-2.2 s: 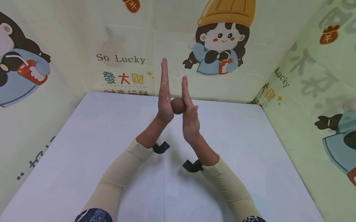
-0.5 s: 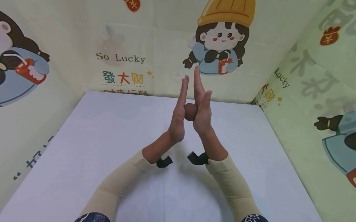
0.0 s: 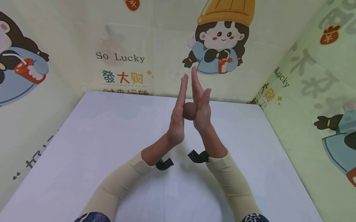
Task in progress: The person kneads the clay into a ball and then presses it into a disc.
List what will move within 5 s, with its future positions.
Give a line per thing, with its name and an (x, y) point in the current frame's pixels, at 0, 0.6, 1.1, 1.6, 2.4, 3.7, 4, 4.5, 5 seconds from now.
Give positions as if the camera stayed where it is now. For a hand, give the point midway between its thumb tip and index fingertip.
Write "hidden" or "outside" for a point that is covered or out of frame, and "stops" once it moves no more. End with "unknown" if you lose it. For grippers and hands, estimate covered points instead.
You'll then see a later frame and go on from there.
brown clay ball: (190, 111) (183, 109) (179, 109) (179, 109) (190, 111) (182, 110) (181, 110) (187, 112) (191, 112)
left hand: (182, 91) (169, 76) (160, 70) (166, 73) (184, 91) (169, 76) (170, 77) (180, 85) (185, 91)
right hand: (200, 77) (193, 86) (188, 95) (192, 94) (206, 80) (190, 92) (190, 93) (198, 88) (204, 81)

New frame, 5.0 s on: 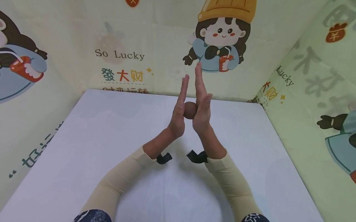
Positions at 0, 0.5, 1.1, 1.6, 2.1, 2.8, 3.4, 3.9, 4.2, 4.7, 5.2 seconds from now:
brown clay ball: (190, 110) (186, 109) (181, 108) (180, 111) (185, 113) (186, 110) (178, 109) (177, 109) (180, 110) (186, 113) (184, 112)
left hand: (184, 88) (179, 82) (169, 71) (171, 78) (179, 87) (177, 80) (165, 71) (167, 75) (173, 80) (180, 87) (175, 79)
right hand: (203, 78) (197, 82) (191, 90) (192, 94) (196, 86) (194, 84) (187, 92) (188, 91) (192, 86) (200, 82) (194, 88)

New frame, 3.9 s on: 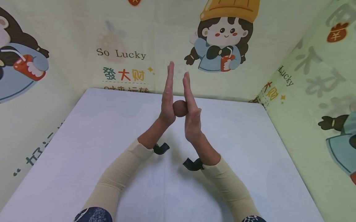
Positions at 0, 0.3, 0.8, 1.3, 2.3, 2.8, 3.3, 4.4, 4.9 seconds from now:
brown clay ball: (180, 109) (183, 109) (189, 112) (187, 111) (179, 108) (182, 108) (188, 108) (177, 105) (177, 105)
left hand: (170, 74) (176, 80) (183, 86) (178, 78) (165, 71) (173, 79) (181, 83) (160, 66) (166, 71)
right hand: (191, 90) (195, 85) (203, 82) (197, 87) (191, 94) (196, 86) (201, 78) (188, 90) (189, 87)

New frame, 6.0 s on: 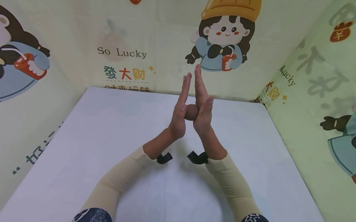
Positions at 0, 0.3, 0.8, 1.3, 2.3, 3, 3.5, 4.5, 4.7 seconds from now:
brown clay ball: (191, 112) (190, 114) (184, 111) (182, 109) (191, 111) (188, 105) (182, 104) (185, 109) (187, 110)
left hand: (186, 88) (184, 85) (174, 73) (168, 73) (186, 89) (179, 75) (167, 64) (176, 83) (178, 85)
right hand: (204, 80) (200, 84) (194, 90) (192, 94) (204, 79) (199, 79) (192, 87) (196, 79) (199, 79)

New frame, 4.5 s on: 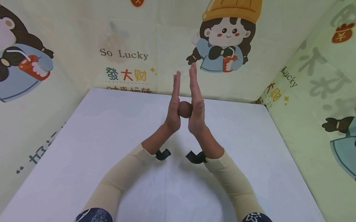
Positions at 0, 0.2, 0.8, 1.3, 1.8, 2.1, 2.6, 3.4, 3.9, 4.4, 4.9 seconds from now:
brown clay ball: (185, 110) (187, 110) (185, 111) (181, 108) (177, 107) (177, 108) (182, 109) (191, 115) (190, 113) (185, 110) (180, 108)
left hand: (177, 84) (178, 86) (174, 82) (166, 69) (160, 67) (163, 69) (173, 80) (185, 92) (183, 87) (174, 74) (166, 69)
right hand: (196, 80) (199, 80) (196, 85) (191, 90) (187, 94) (188, 93) (193, 89) (205, 84) (202, 85) (195, 91) (190, 96)

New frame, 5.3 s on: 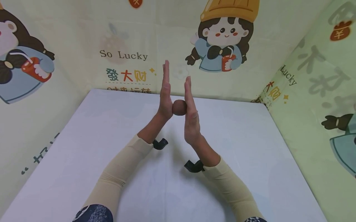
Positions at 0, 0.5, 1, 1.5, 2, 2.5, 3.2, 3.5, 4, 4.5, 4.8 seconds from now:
brown clay ball: (179, 108) (184, 110) (189, 112) (189, 111) (185, 109) (182, 109) (181, 106) (184, 108) (191, 110) stops
left hand: (167, 72) (176, 82) (183, 90) (183, 88) (175, 75) (167, 67) (169, 72) (176, 81) (185, 89) (185, 89) (182, 82)
right hand: (190, 94) (196, 88) (202, 82) (201, 81) (195, 86) (193, 95) (193, 91) (197, 85) (207, 79) (209, 79) (206, 82)

